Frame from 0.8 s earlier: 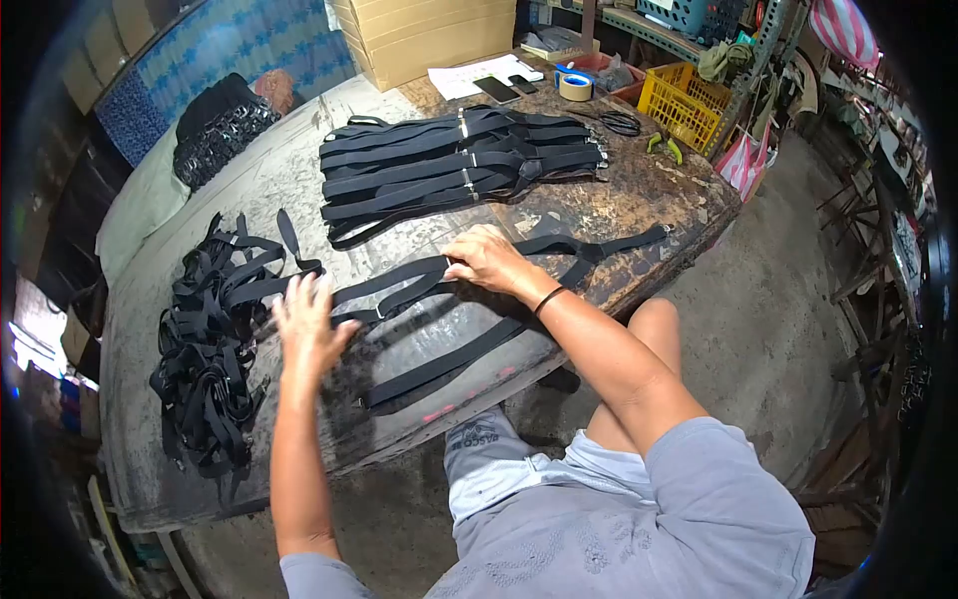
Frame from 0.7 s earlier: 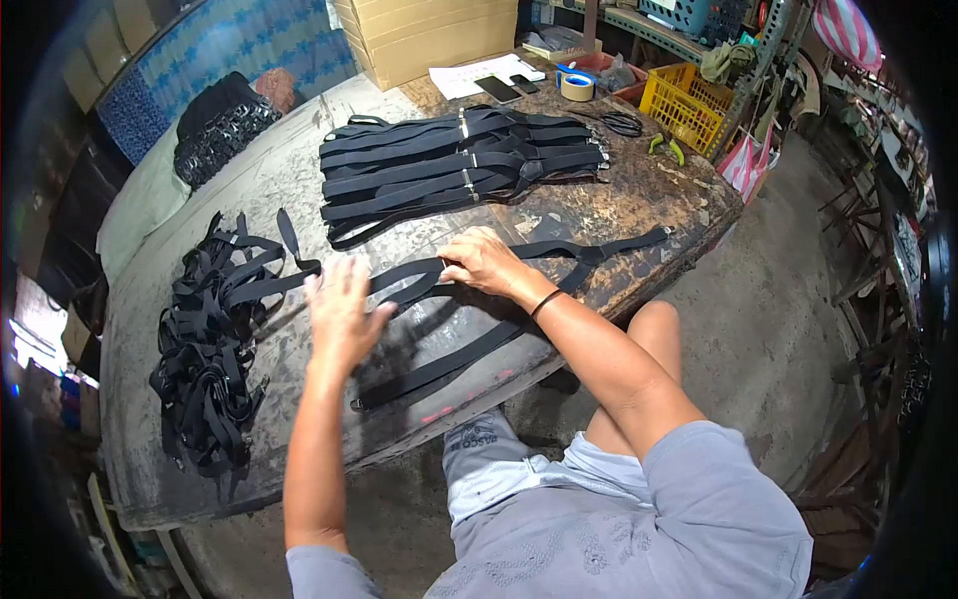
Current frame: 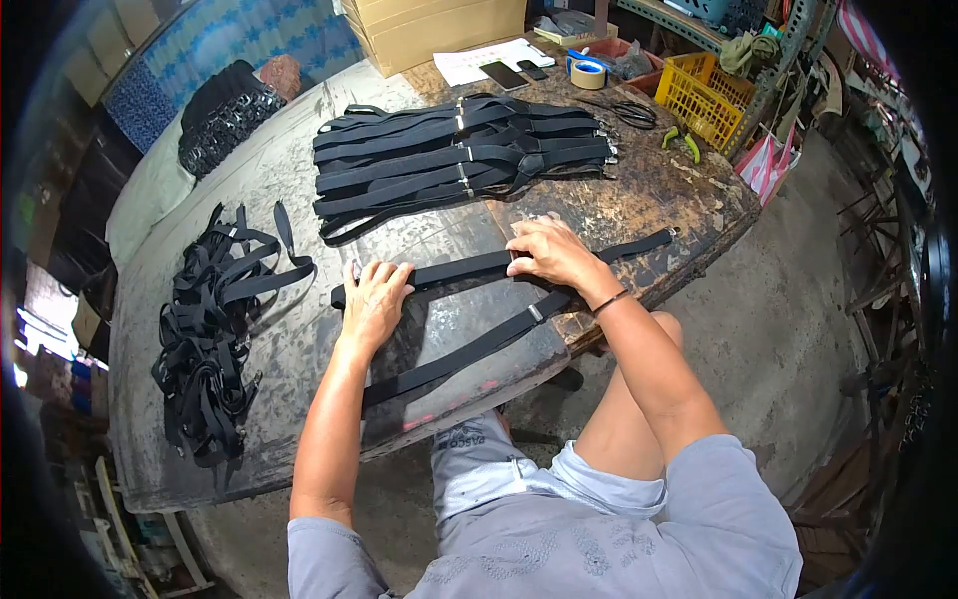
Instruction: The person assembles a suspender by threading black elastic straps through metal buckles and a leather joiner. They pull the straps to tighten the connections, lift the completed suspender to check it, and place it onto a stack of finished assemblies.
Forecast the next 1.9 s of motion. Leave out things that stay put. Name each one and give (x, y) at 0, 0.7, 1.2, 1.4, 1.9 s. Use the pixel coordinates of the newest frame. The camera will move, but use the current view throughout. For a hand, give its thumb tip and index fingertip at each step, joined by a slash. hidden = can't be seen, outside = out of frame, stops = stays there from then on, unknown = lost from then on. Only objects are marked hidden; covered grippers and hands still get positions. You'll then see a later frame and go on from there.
left hand: (406, 289)/(409, 268) (506, 269)/(506, 248) stops
right hand: (512, 273)/(514, 255) (599, 193)/(593, 187) (545, 241)/(537, 226) (522, 270)/(518, 247) (524, 269)/(523, 249)

